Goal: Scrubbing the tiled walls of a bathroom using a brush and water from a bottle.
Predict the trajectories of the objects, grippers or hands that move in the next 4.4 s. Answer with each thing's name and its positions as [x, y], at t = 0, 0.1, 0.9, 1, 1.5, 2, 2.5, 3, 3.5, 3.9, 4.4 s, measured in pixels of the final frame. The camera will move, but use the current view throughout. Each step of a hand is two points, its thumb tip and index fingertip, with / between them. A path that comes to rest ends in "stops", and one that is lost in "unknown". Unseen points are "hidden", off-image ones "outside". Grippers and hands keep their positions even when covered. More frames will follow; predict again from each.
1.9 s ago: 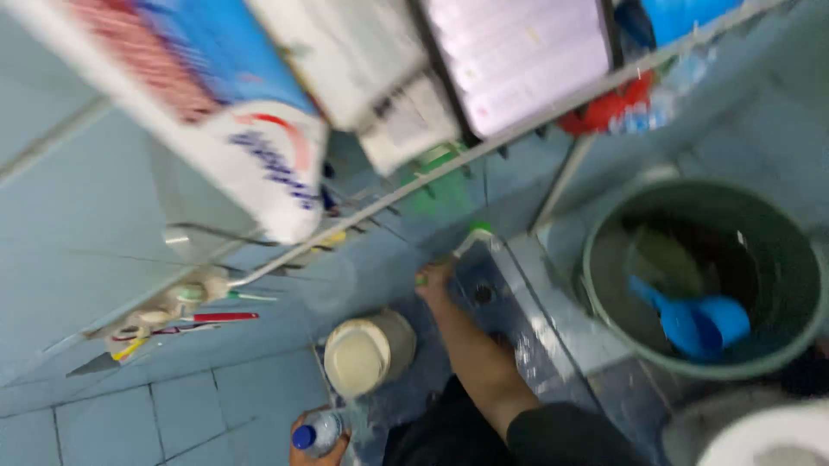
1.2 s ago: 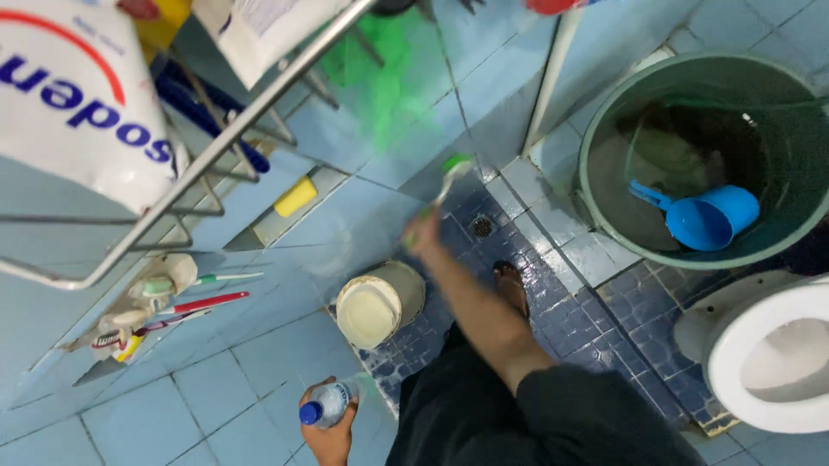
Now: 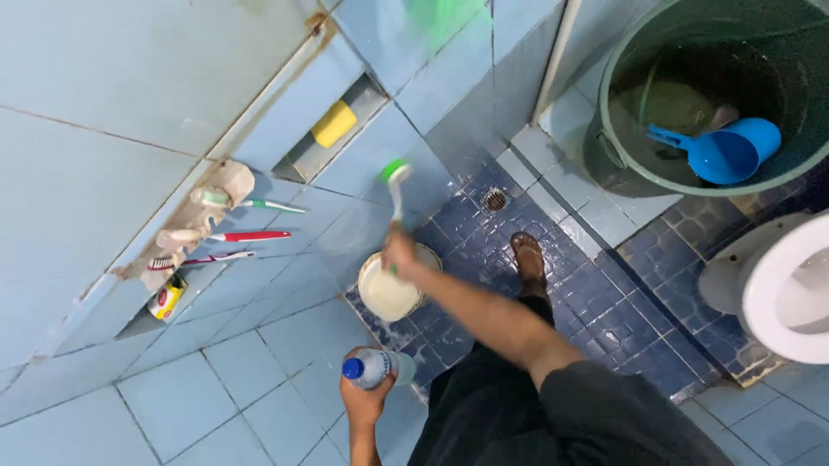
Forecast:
green and white scrub brush: [396, 207] [441, 147] [514, 232] [570, 252] [657, 281] [651, 274] [641, 254] [642, 261] [557, 252] [470, 297] [388, 304]
plastic bottle with blue cap: [380, 369] [376, 367] [412, 327] [412, 296] [469, 181] [499, 173] [536, 151] [471, 192] [360, 311] [273, 384] [276, 422]
left hand: [394, 370]/[369, 349] [391, 371]/[366, 350] [417, 294]/[406, 299] [413, 257]/[412, 267] [487, 134]/[472, 152] [521, 121]/[508, 140] [571, 100]/[549, 119] [493, 145]/[483, 160] [364, 273]/[364, 279] [267, 349]/[280, 354] [282, 409]/[268, 400]
right hand: [397, 214]/[392, 236] [435, 154]/[421, 175] [516, 243]/[513, 261] [569, 260]/[570, 281] [661, 287]/[652, 313] [657, 276]/[644, 303] [645, 255]/[645, 283] [646, 262]/[646, 290] [560, 258]/[567, 283] [473, 300]/[487, 323] [395, 318]/[408, 310]

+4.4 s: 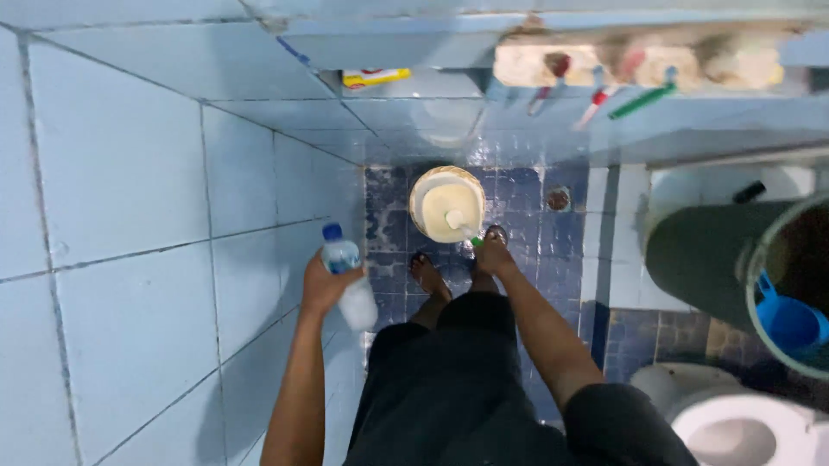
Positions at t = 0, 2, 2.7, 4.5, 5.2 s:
green and white scrub brush: [469, 234] [501, 175] [597, 155] [799, 151] [658, 168]
plastic bottle with blue cap: [348, 278] [361, 295] [357, 284] [493, 257] [534, 251]
left hand: [370, 274]/[343, 250] [381, 298]/[355, 283] [371, 285]/[347, 267] [506, 266]/[491, 241] [547, 259]/[531, 229]
right hand: [472, 252]/[480, 252] [499, 202]/[491, 204] [560, 180]/[547, 177] [749, 157]/[721, 157] [648, 188]/[637, 198]

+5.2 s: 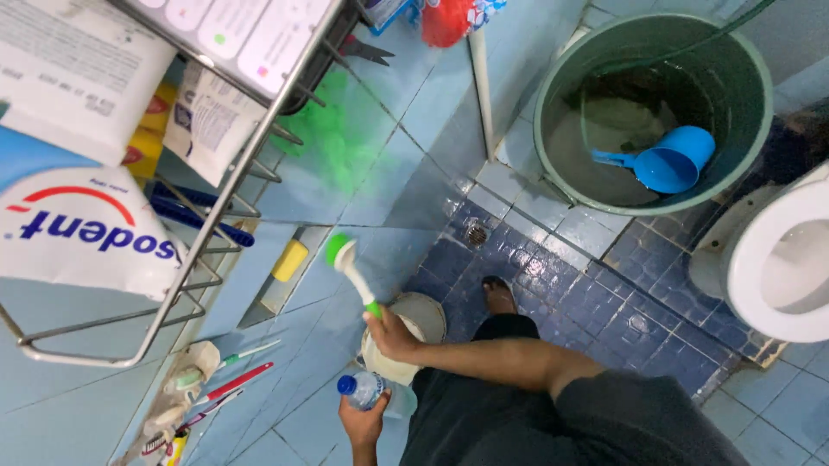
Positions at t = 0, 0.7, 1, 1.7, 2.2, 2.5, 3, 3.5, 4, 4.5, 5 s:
green and white scrub brush: [363, 289] [437, 159] [403, 236] [451, 158] [438, 172] [467, 117] [461, 122] [446, 146] [423, 198] [372, 372] [409, 357]
plastic bottle with blue cap: [377, 393] [375, 390] [372, 385] [368, 386] [371, 381] [367, 381] [372, 373] [366, 394] [351, 420] outside outside
left hand: [388, 391]/[364, 381] [388, 388]/[363, 380] [385, 382]/[358, 372] [380, 378]/[354, 370] [381, 375]/[356, 366] [378, 374]/[352, 366] [384, 371]/[362, 358] [381, 391]/[350, 379] [364, 418]/[336, 404] outside outside
right hand: [372, 302]/[374, 314] [418, 197]/[410, 212] [400, 257]/[396, 274] [444, 186]/[435, 208] [433, 197]/[428, 215] [452, 146]/[447, 176] [448, 156]/[444, 184] [433, 178]/[426, 196] [415, 229]/[414, 245] [377, 384]/[392, 378] [416, 367]/[420, 366]

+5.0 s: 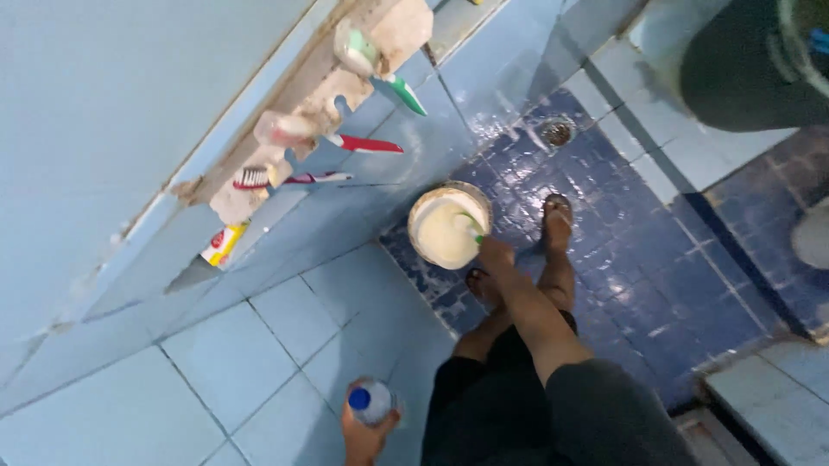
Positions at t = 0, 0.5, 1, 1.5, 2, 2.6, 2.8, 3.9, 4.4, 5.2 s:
green and white scrub brush: [474, 232] [460, 219] [380, 238] [380, 234] [386, 223] [490, 129] [528, 73] [711, 327] [759, 251] [776, 323]
plastic bottle with blue cap: [373, 403] [360, 393] [358, 378] [349, 387] [352, 386] [378, 357] [396, 335] [596, 81] [697, 18] [736, 47]
left hand: [399, 406]/[365, 382] [386, 398]/[358, 373] [381, 379]/[353, 353] [374, 387]/[345, 360] [378, 390]/[350, 363] [401, 361]/[373, 336] [417, 335]/[394, 313] outside/[608, 39] outside outside/[759, 16]
right hand: [482, 245]/[484, 246] [473, 232]/[469, 248] [398, 256]/[392, 267] [394, 259]/[392, 271] [395, 245]/[387, 262] [478, 159]/[456, 188] [508, 111]/[482, 135] [707, 324]/[692, 345] [763, 260]/[737, 285] [778, 328]/[761, 354]

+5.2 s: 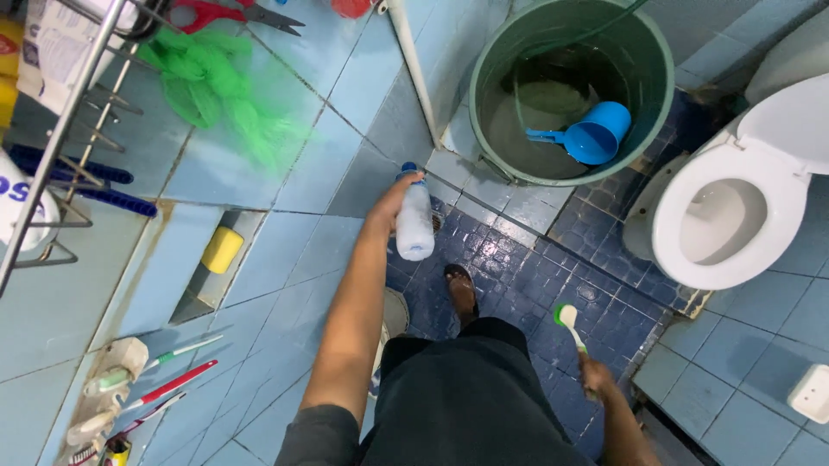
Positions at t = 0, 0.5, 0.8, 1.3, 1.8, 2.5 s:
green and white scrub brush: [579, 343] [537, 318] [430, 325] [368, 358] [317, 273] [265, 387]
plastic bottle with blue cap: [413, 215] [373, 324] [314, 411] outside outside outside
left hand: [424, 174]/[425, 189] [386, 308]/[366, 293] [332, 407]/[305, 394] outside outside outside
right hand: [582, 346]/[578, 371] [536, 323]/[543, 344] [435, 332]/[451, 337] [369, 362]/[380, 362] [323, 307]/[320, 309] [282, 404]/[285, 414]

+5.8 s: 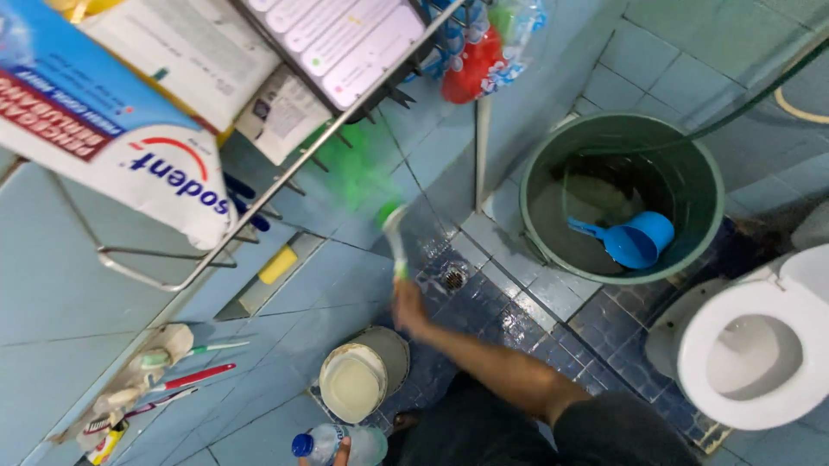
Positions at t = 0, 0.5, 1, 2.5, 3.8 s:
green and white scrub brush: [399, 256] [388, 268] [360, 290] outside [496, 445]
plastic bottle with blue cap: hidden [341, 441] [341, 445] [409, 318] outside
right hand: [410, 272]/[399, 281] [396, 281]/[393, 298] [372, 308]/[374, 321] outside [501, 447]/outside

